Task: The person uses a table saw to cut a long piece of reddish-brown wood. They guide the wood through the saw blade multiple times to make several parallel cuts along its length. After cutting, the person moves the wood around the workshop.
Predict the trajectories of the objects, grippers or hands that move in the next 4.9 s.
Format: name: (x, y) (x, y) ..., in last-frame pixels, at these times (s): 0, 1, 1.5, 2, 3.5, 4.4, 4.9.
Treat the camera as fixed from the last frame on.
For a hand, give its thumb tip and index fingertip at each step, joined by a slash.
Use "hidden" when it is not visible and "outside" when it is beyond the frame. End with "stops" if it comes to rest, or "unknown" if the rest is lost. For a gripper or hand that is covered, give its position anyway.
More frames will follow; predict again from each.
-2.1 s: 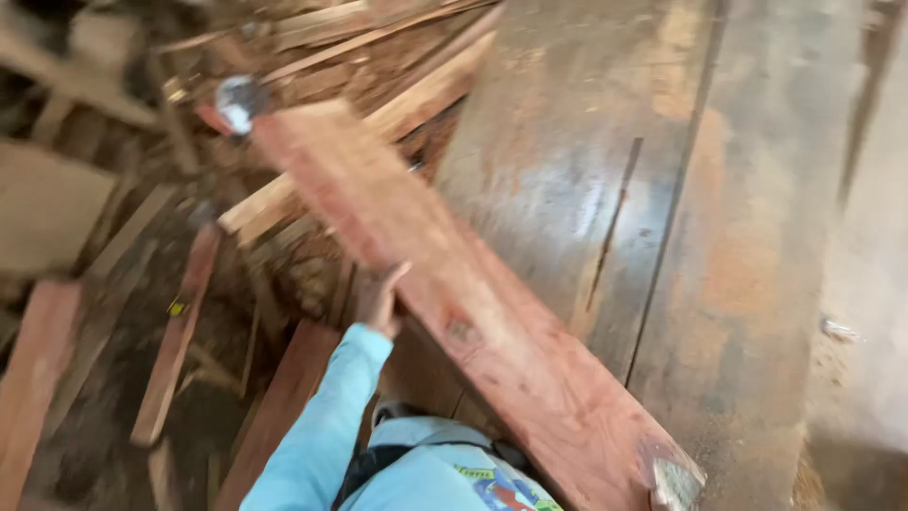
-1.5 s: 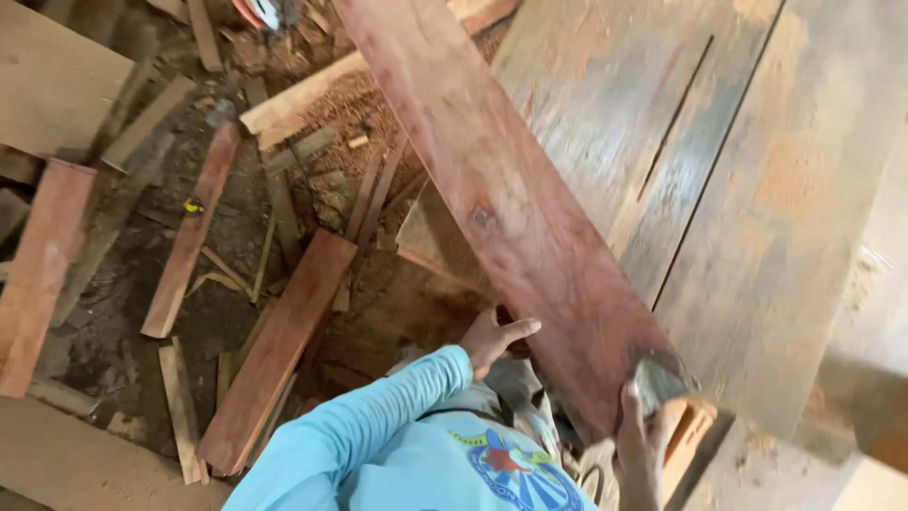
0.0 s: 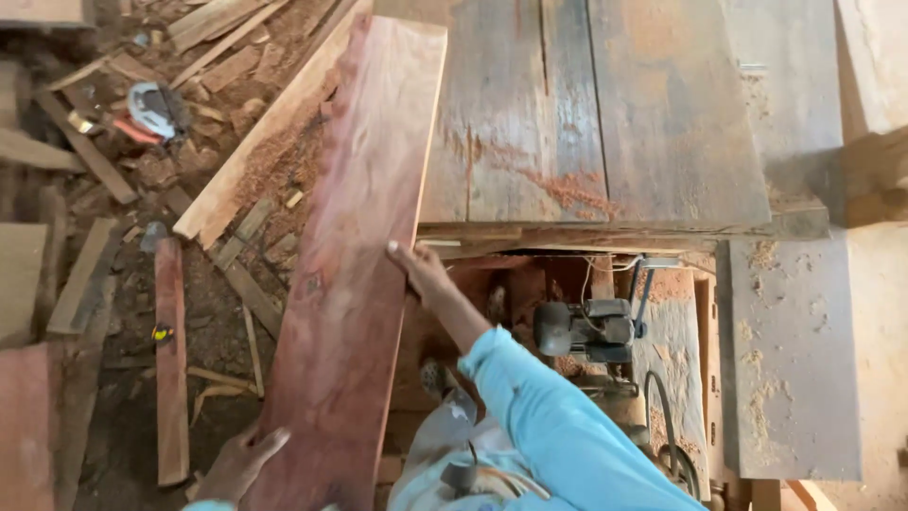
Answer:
reddish-brown wooden plank: (352, 270) (462, 248) (461, 145) (438, 159) (398, 49) stops
left hand: (285, 439)/(271, 422) (323, 251)/(306, 260) (330, 107)/(290, 96) (328, 167)/(333, 191) (347, 80)/(340, 103) (339, 94)/(334, 111) (341, 103)/(334, 113)
right hand: (393, 252)/(386, 255) (492, 263)/(485, 268) (474, 175)/(467, 211) (708, 134)/(715, 153) (606, 79)/(630, 77) (610, 83)/(634, 82) (611, 67)/(634, 59)

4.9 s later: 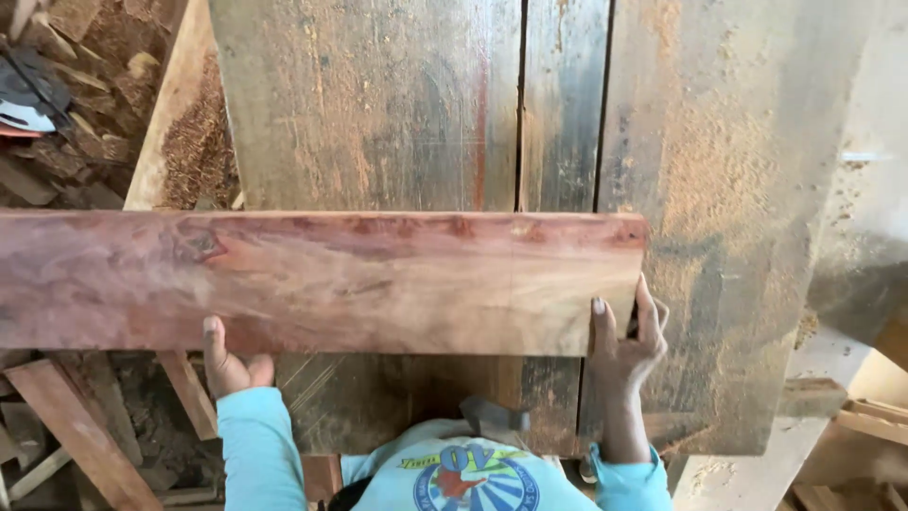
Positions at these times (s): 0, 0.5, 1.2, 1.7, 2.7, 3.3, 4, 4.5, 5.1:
reddish-brown wooden plank: (263, 284) (275, 313) (260, 308) (251, 297) (256, 268) (255, 247) (251, 222) (243, 198) (238, 164)
left hand: (212, 323)/(212, 300) (207, 328)/(213, 300) (205, 323)/(209, 299) (206, 315)/(214, 290) (201, 290)/(210, 269) (199, 273)/(204, 255) (192, 253)/(198, 231) (186, 226)/(196, 208) (179, 196)/(188, 181)
right hand: (600, 296)/(641, 273) (599, 321)/(641, 300) (601, 308)/(641, 289) (602, 298)/(641, 279) (603, 266)/(647, 248) (606, 246)/(649, 226) (607, 219)/(650, 202) (611, 195)/(654, 177) (613, 165)/(655, 145)

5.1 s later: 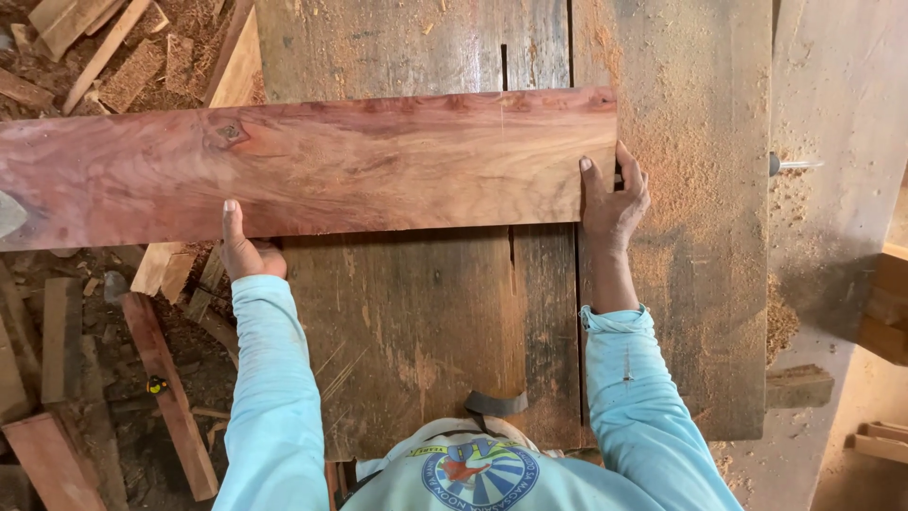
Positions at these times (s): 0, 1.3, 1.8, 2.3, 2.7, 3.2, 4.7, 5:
reddish-brown wooden plank: (281, 170) (278, 91) (275, 67) (269, 310) (277, 334) (284, 310) (278, 275) (281, 273)
left hand: (227, 204)/(231, 197) (220, 129)/(226, 131) (208, 124)/(216, 116) (218, 329)/(223, 312) (229, 368)/(226, 342) (249, 355)/(244, 342) (242, 322)/(242, 306) (241, 311)/(244, 298)
right hand: (584, 162)/(616, 145) (581, 63)/(613, 47) (576, 22)/(612, 0) (568, 347)/(606, 319) (582, 336)/(599, 315) (584, 311)/(603, 292) (582, 275)/(604, 255) (582, 268)/(604, 248)

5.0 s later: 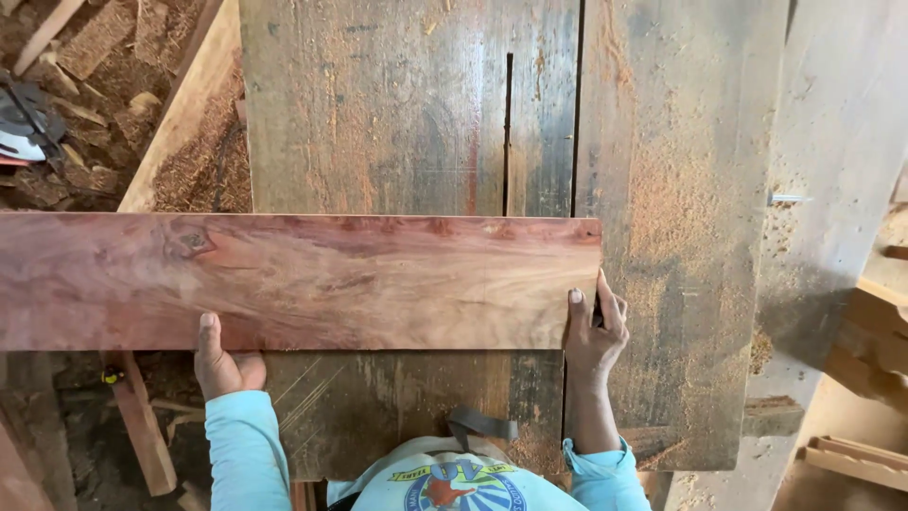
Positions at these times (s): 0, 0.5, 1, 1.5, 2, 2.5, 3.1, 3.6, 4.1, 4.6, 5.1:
reddish-brown wooden plank: (253, 282) (255, 273) (252, 256) (249, 235) (252, 214) (249, 190) (248, 169) (250, 142) (242, 69) (246, 141) (215, 324)
left hand: (206, 320)/(210, 302) (210, 308)/(208, 292) (208, 289)/(209, 272) (203, 268)/(207, 255) (202, 248)/(208, 236) (199, 224)/(207, 213) (200, 203)/(202, 202) (195, 182)/(199, 177) (191, 109)/(187, 107) (179, 189)/(193, 170) (175, 340)/(192, 313)
right hand: (576, 294)/(600, 274) (578, 279)/(602, 260) (579, 265)/(603, 245) (580, 243)/(605, 225) (581, 222)/(608, 206) (583, 197)/(608, 182) (586, 174)/(609, 162) (590, 142)/(609, 128) (593, 53)/(607, 41) (580, 146)/(619, 121) (522, 309)/(561, 281)

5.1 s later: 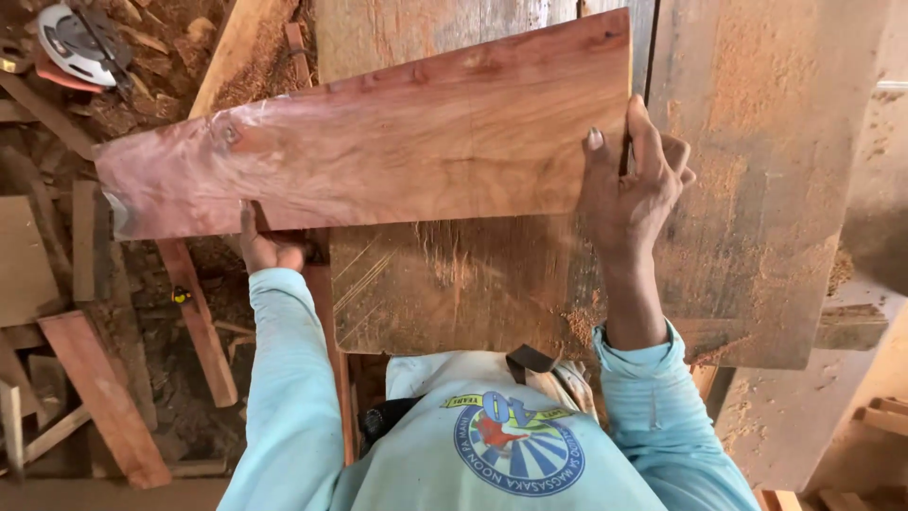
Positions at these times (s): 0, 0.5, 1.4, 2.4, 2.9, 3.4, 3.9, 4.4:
reddish-brown wooden plank: (284, 160) (310, 202) (325, 160) (325, 139) (322, 136) (313, 141) (314, 134) (315, 112)
left hand: (242, 203)/(255, 185) (268, 231)/(274, 217) (268, 220)/(270, 204) (268, 197)/(268, 190) (266, 196)/(269, 186) (267, 187)/(271, 176) (268, 177)/(272, 168) (267, 153)/(273, 147)
right hand: (594, 133)/(637, 103) (630, 251)/(650, 232) (634, 200)/(654, 187) (638, 185)/(656, 176) (640, 172)/(657, 159) (640, 161)/(657, 147) (644, 141)/(663, 128) (646, 120)/(664, 111)

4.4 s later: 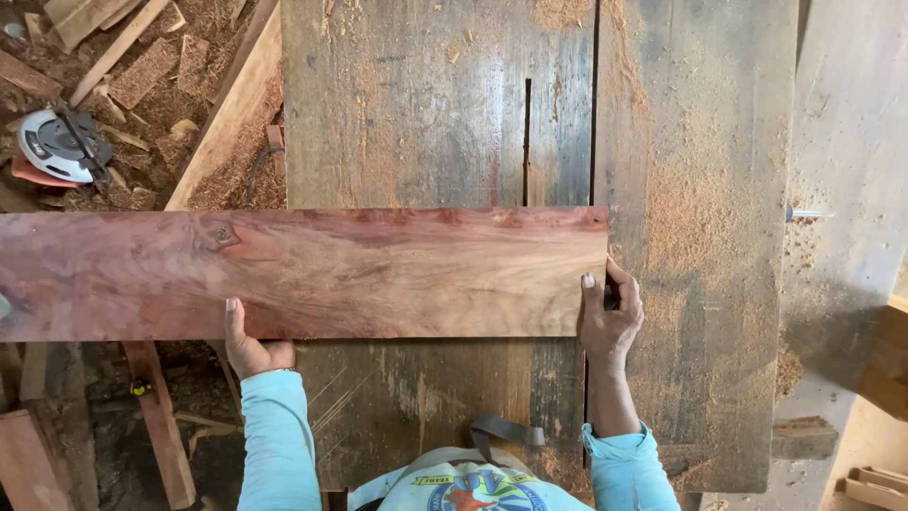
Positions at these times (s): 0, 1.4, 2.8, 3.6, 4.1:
reddish-brown wooden plank: (278, 274) (278, 231) (271, 200) (274, 168) (273, 116)
left hand: (231, 303)/(239, 287) (228, 261)/(236, 246) (226, 231)/(228, 227) (226, 200)/(228, 193) (223, 147)/(228, 143)
right hand: (589, 276)/(606, 264) (591, 232)/(606, 220) (591, 200)/(605, 190) (593, 165)/(603, 157) (599, 107)/(609, 98)

